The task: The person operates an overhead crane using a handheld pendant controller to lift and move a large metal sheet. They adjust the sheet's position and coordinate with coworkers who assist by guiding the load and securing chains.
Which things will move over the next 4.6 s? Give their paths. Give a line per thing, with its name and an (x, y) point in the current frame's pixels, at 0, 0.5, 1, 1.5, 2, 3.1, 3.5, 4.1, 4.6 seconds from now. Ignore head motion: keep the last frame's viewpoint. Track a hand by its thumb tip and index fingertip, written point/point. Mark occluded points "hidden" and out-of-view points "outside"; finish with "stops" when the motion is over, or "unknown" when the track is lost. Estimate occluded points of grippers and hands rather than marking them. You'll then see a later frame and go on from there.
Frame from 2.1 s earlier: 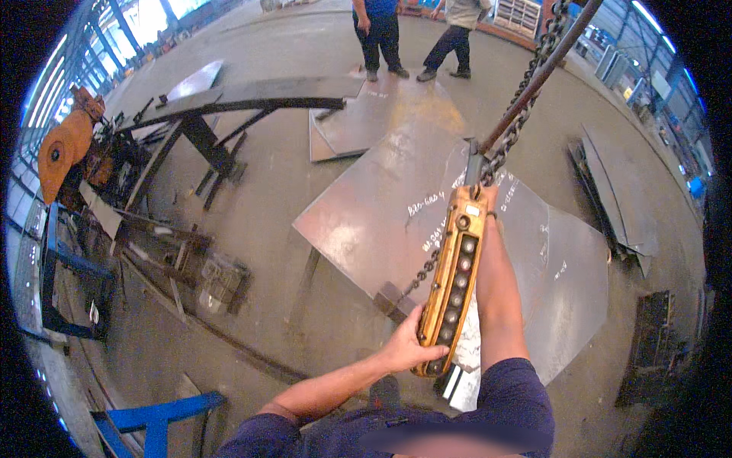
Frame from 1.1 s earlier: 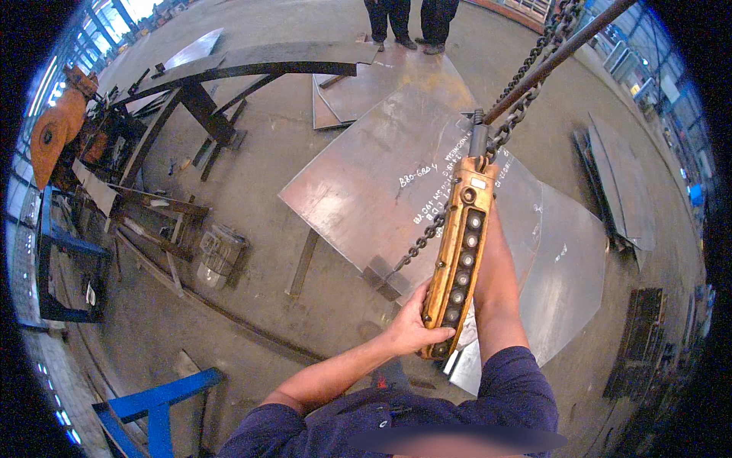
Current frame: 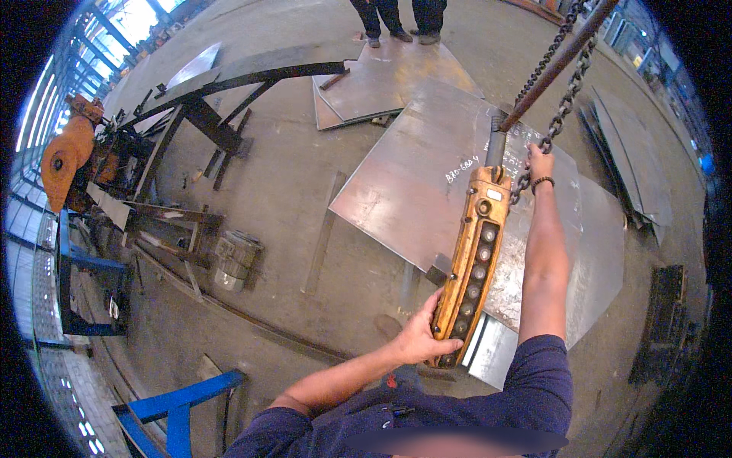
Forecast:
yellow crane pendant controller: (475, 267) (471, 269) (466, 270) (461, 271) (461, 273) (447, 273) (454, 273) (460, 276) (441, 267)
steel lifting chain with plate clamp: (543, 149) (549, 153) (547, 149) (538, 143) (503, 126) (487, 123) (500, 127) (527, 138) (524, 134)
large steel sheet with white writing: (452, 185) (458, 189) (466, 185) (475, 179) (463, 177) (466, 177) (466, 173) (470, 177) (502, 191)
left hand: (460, 344)/(446, 287) (454, 345)/(439, 277) (452, 348)/(429, 278) (458, 349)/(428, 285) (457, 351)/(428, 288) (436, 353)/(412, 281) (438, 352)/(418, 282) (435, 358)/(423, 287) (425, 354)/(409, 281)
right hand: (529, 144)/(532, 151) (537, 149)/(534, 154) (534, 146)/(531, 151) (525, 141)/(524, 148) (493, 126)/(494, 134) (478, 122)/(481, 124) (492, 126)/(492, 133) (514, 137)/(515, 147) (514, 133)/(517, 138)

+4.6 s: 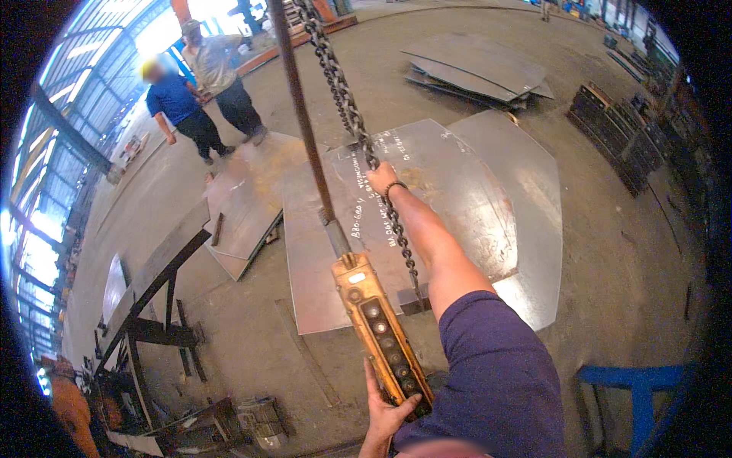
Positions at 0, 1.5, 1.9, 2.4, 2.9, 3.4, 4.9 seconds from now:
yellow crane pendant controller: (380, 334) (413, 328) (387, 323) (385, 306) (376, 305) (367, 314) (366, 310)
steel lifting chain with plate clamp: (375, 167) (384, 153) (379, 205) (375, 221) (372, 168) (383, 169) (352, 175)
large steel sheet with white writing: (395, 224) (368, 253) (371, 263) (380, 259) (372, 258) (378, 247) (357, 266)
left hand: (422, 397)/(366, 361) (459, 379)/(398, 349) (431, 364)/(370, 331) (425, 340)/(366, 310) (423, 343)/(358, 317) (409, 358)/(360, 328) (409, 355)/(359, 325)
right hand: (367, 174)/(373, 174) (374, 162)/(381, 168) (359, 174)/(365, 180) (350, 182)/(354, 183) (362, 181)/(370, 180) (374, 180)/(378, 185) (346, 186)/(352, 193)

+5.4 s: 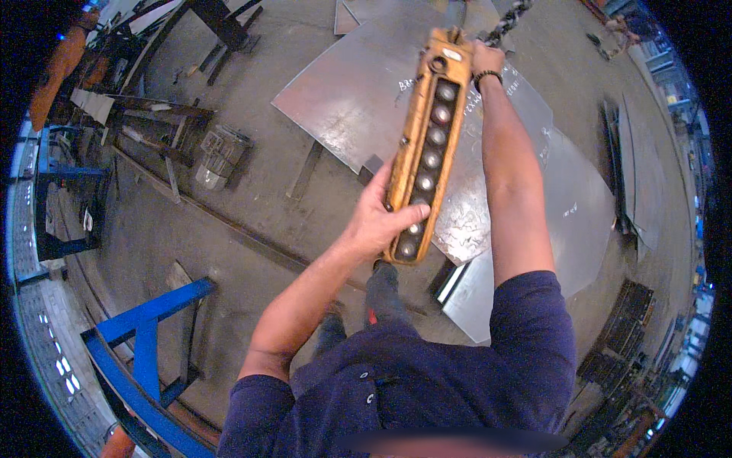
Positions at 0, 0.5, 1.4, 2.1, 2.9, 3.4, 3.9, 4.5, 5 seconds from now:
yellow crane pendant controller: (429, 147) (396, 127) (415, 124) (422, 126) (427, 130) (438, 137) (437, 207) (448, 218) (453, 224)
steel lifting chain with plate clamp: (495, 39) (467, 21) (528, 58) (558, 89) (543, 86) (528, 82) (548, 90) (495, 147) (520, 118)
large steel sheet with white writing: (417, 117) (396, 92) (417, 101) (437, 112) (462, 103) (460, 100) (417, 99) (413, 123) (411, 125)
left hand: (429, 210)/(404, 154) (374, 175)/(372, 129) (398, 161)/(397, 148) (408, 165)/(407, 155) (411, 166)/(408, 158) (429, 174)/(410, 161) (413, 251)/(408, 223) (430, 269)/(419, 234) (435, 271)/(425, 236)
right hand: (474, 43)/(477, 52) (450, 17)/(456, 27) (518, 48)/(520, 59) (543, 82)/(548, 92) (530, 80)/(531, 92) (519, 78)/(521, 83) (531, 86)/(532, 97) (536, 94)/(539, 104) (535, 85)/(538, 93)

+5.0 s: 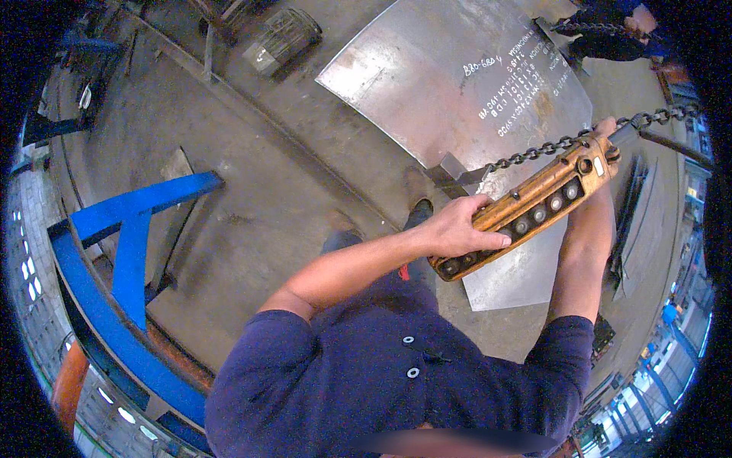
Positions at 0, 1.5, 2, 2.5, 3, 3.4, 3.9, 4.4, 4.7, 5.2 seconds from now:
yellow crane pendant controller: (527, 210) (538, 169) (555, 181) (549, 155) (560, 176) (572, 230) (561, 226) (564, 189) (573, 167) (548, 88)
steel lifting chain with plate clamp: (578, 139) (617, 124) (520, 148) (605, 92) (619, 126) (628, 152) (629, 166) (550, 188) (666, 171) (582, 131)
large steel sheet with white writing: (478, 97) (507, 108) (503, 95) (555, 148) (554, 132) (535, 118) (512, 98) (509, 92) (510, 89) (542, 97)
left hand: (505, 246)/(492, 209) (522, 195)/(517, 171) (537, 210)/(531, 183) (532, 197)/(526, 170) (542, 217)/(540, 188) (552, 260)/(551, 227) (533, 252)/(536, 218) (533, 216)/(535, 186) (545, 198)/(544, 165) (522, 126)/(521, 102)
right hand: (602, 120)/(601, 127) (606, 116)/(603, 121) (602, 107)/(597, 113) (598, 92)/(599, 92) (609, 103)/(608, 102) (619, 138)/(620, 140) (629, 156)/(628, 162) (630, 160)/(631, 166) (632, 160)/(635, 167) (625, 105)/(622, 111)

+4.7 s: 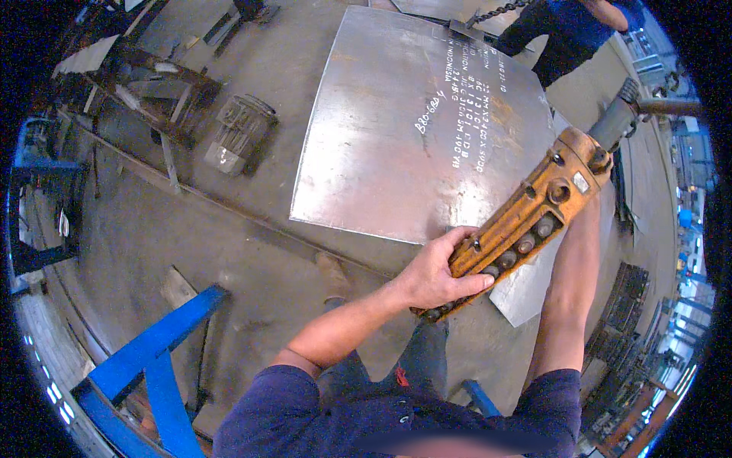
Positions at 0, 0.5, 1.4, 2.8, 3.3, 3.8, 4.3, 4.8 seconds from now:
yellow crane pendant controller: (517, 227) (459, 144) (544, 155) (564, 193) (584, 195) (576, 178) (575, 180) (588, 184)
steel lifting chain with plate clamp: (630, 126) (525, 144) (526, 136) (582, 84) (585, 95) (598, 98) (618, 92) (595, 92)
large steel sheet with white writing: (439, 128) (468, 132) (500, 124) (458, 99) (445, 87) (447, 89) (448, 92) (444, 87)
left hand: (490, 283)/(484, 236) (437, 220)/(433, 180) (549, 201)/(527, 144) (542, 270)/(529, 184) (541, 289)/(559, 176) (541, 273)/(546, 156) (543, 275)/(545, 163) (548, 276)/(555, 164)
right hand: (590, 137)/(596, 141) (561, 88)/(560, 95) (566, 60)/(565, 60) (565, 75)/(566, 87) (575, 87)/(571, 97) (580, 94)/(578, 101) (583, 96)/(581, 103) (582, 84)/(580, 91)

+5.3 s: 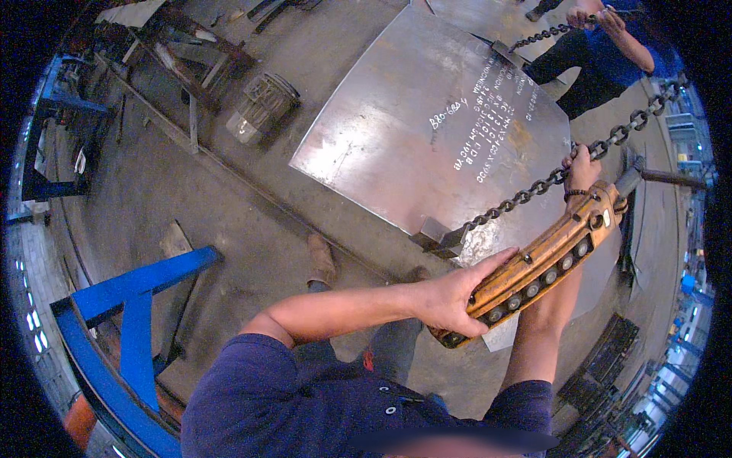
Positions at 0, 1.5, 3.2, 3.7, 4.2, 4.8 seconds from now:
yellow crane pendant controller: (535, 268) (529, 269) (545, 240) (557, 236) (528, 205) (557, 209)
steel lifting chain with plate clamp: (590, 156) (559, 176) hidden (534, 193) (545, 179) (592, 106)
large steel sheet with white writing: (452, 135) (456, 146) (483, 151) (468, 136) (524, 173) (543, 176)
left hand: (487, 333)/(515, 246) (476, 328)/(496, 255) (527, 276)/(509, 241) (545, 274)/(541, 246) (518, 259)/(508, 232) (542, 259)/(536, 234)
right hand: (579, 143)/(576, 145) (582, 157)/(575, 158) (596, 156)/(588, 148) (593, 157)/(586, 153) (579, 131)/(579, 132) (585, 111)/(582, 108)

